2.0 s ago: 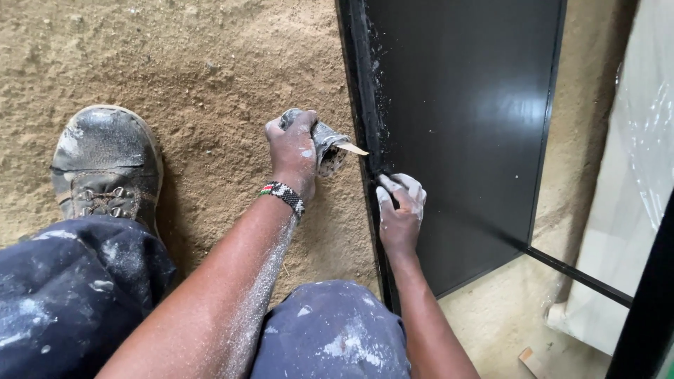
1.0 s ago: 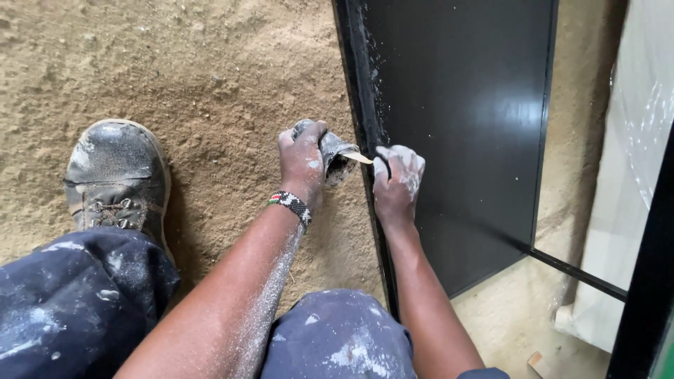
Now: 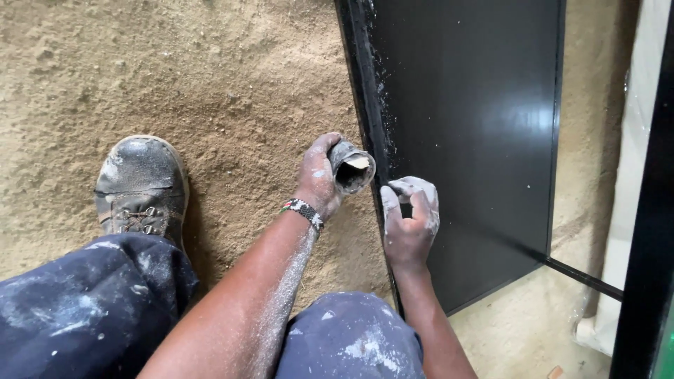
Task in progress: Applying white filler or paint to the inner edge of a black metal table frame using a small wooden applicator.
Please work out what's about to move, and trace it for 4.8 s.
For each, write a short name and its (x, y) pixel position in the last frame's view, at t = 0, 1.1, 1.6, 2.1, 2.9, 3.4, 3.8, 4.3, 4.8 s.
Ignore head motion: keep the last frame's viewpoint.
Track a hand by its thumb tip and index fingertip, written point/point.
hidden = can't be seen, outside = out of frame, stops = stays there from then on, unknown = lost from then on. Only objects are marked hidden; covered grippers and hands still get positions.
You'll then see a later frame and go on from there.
small paint-stained container with wooden stick: (351, 166) (333, 174) (332, 173) (329, 172) (330, 170) (328, 170) (332, 173) (334, 171) (329, 174)
small black sponge applicator: (403, 200) (395, 198) (384, 181) (379, 188) (380, 200) (380, 207) (376, 183) hidden hidden
left hand: (338, 136)/(344, 141) (324, 147)/(314, 153) stops
right hand: (380, 190)/(387, 186) (386, 195)/(392, 193) (376, 179)/(379, 172) (367, 195)/(368, 186) (369, 176)/(367, 165) (380, 210)/(380, 206) (372, 185)/(373, 182) (370, 209)/(371, 196) (372, 174)/(374, 165)

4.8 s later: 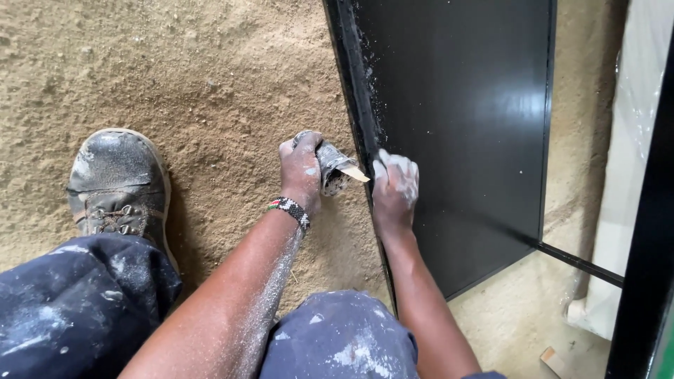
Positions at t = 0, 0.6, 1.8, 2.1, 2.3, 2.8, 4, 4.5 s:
small paint-stained container with wooden stick: (330, 164) (301, 146) (362, 189) (344, 180) (314, 191) (344, 180) (349, 173) (348, 182)
small black sponge applicator: hidden hidden (398, 237) (390, 199) (385, 178) (392, 174) (399, 192) hidden
left hand: (324, 136)/(313, 140) (290, 109)/(297, 120) (365, 154)/(361, 157) (359, 153)/(355, 158) (331, 173)/(322, 173) (363, 166)/(344, 157) (369, 162)/(348, 140) (369, 176)/(352, 149)
right hand: (375, 164)/(377, 154) (382, 177)/(382, 171) (393, 246)/(392, 233) (389, 210)/(383, 203) (389, 186)/(383, 174) (386, 180)/(386, 168) (388, 193)/(395, 186) (383, 184)/(380, 170)

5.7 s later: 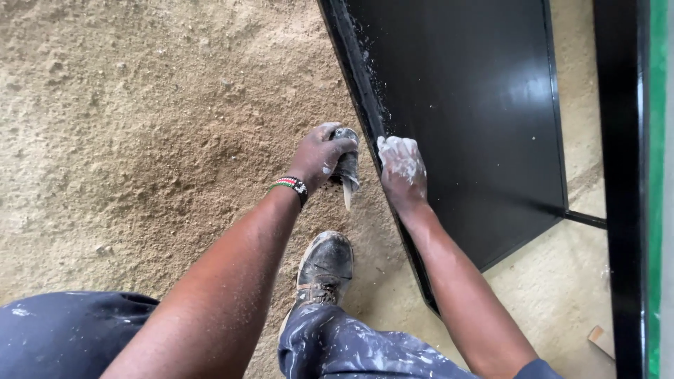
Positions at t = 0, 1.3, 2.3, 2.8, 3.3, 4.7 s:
left hand: (362, 151)/(355, 137) (362, 161)/(357, 157) (360, 154)/(356, 150) stops
right hand: (384, 153)/(378, 140) (388, 173)/(388, 166) (379, 177)/(383, 157) (390, 170)/(389, 158) (393, 183)/(385, 168) (399, 180)/(383, 156)

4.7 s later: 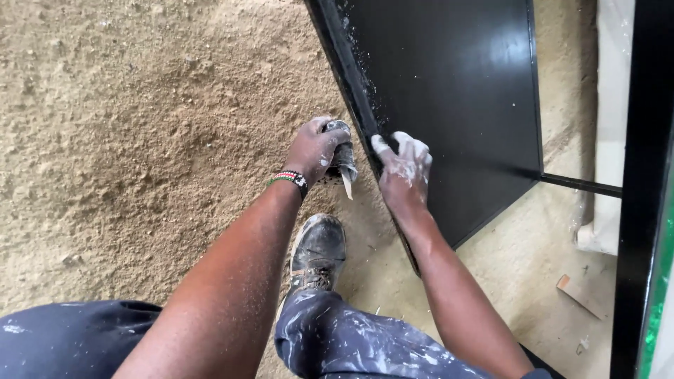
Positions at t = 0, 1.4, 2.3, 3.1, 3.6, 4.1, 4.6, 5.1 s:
small paint-stained container with wooden stick: (341, 153) (367, 168) (373, 179) (354, 185) (358, 186) (358, 182) (350, 179) (350, 185)
small black sponge applicator: hidden (411, 195) hidden (389, 158) (383, 157) (388, 165) (392, 173) (378, 149)
left hand: (353, 141)/(351, 139) (352, 136)/(360, 145) (366, 152)/(366, 161) (377, 174)/(358, 164) (371, 176)/(364, 168) (372, 174)/(365, 171) (369, 167)/(357, 160) (365, 179)/(359, 170)
right hand: (392, 167)/(376, 143) (405, 189)/(398, 183) (377, 202)/(378, 202) (389, 166)/(388, 157) (381, 162)/(381, 152) (381, 170)/(376, 152) (390, 177)/(392, 170) (371, 155)/(374, 144)

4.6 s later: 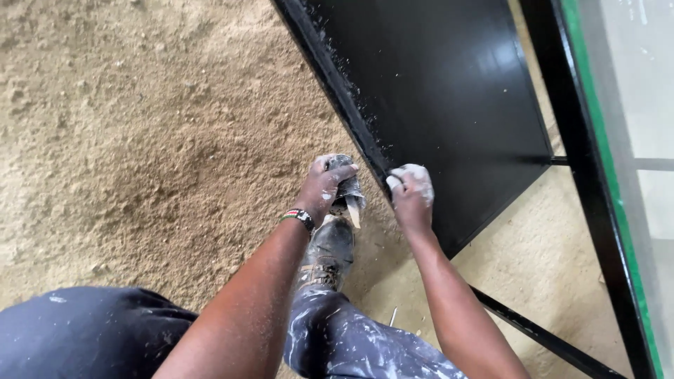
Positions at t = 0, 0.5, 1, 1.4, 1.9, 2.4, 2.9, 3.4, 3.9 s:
small paint-stained container with wooden stick: (347, 185) (345, 191) (346, 190) (348, 192) (349, 197) (351, 197) (355, 200) (349, 199) (352, 192)
small black sponge applicator: (393, 177) (377, 155) hidden hidden hidden hidden (389, 173) hidden hidden
left hand: (363, 173)/(353, 167) (358, 184)/(353, 176) (361, 183)/(356, 176) (364, 187)/(359, 178) (362, 192)/(357, 183) (365, 191)/(361, 184) (368, 195)/(364, 185) (362, 192)/(357, 181) (364, 186)/(360, 177)
right hand: (391, 181)/(393, 174) (370, 161)/(373, 150) (373, 169)/(364, 154) (382, 181)/(379, 172) (363, 148)/(362, 138) (377, 182)/(371, 170) (379, 177)/(387, 171) (377, 169)/(372, 160) (385, 186)/(381, 175)

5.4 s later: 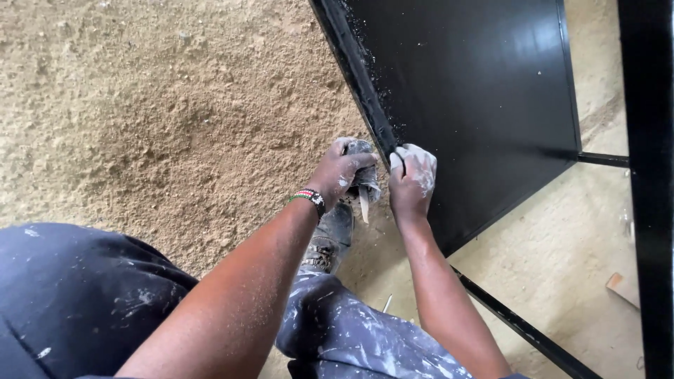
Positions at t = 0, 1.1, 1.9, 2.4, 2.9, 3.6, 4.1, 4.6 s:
small paint-stained container with wooden stick: (363, 171) (359, 171) (356, 173) stops
small black sponge applicator: (398, 159) (406, 150) (404, 161) (402, 168) (404, 162) (407, 153) (397, 142) (410, 172)
right hand: (393, 153)/(394, 146) (399, 150)/(399, 141) (391, 145)/(389, 138) (390, 160)/(395, 160) (380, 147)/(380, 136) (392, 147)/(404, 148) (382, 145)/(395, 147) (411, 160)/(410, 160)

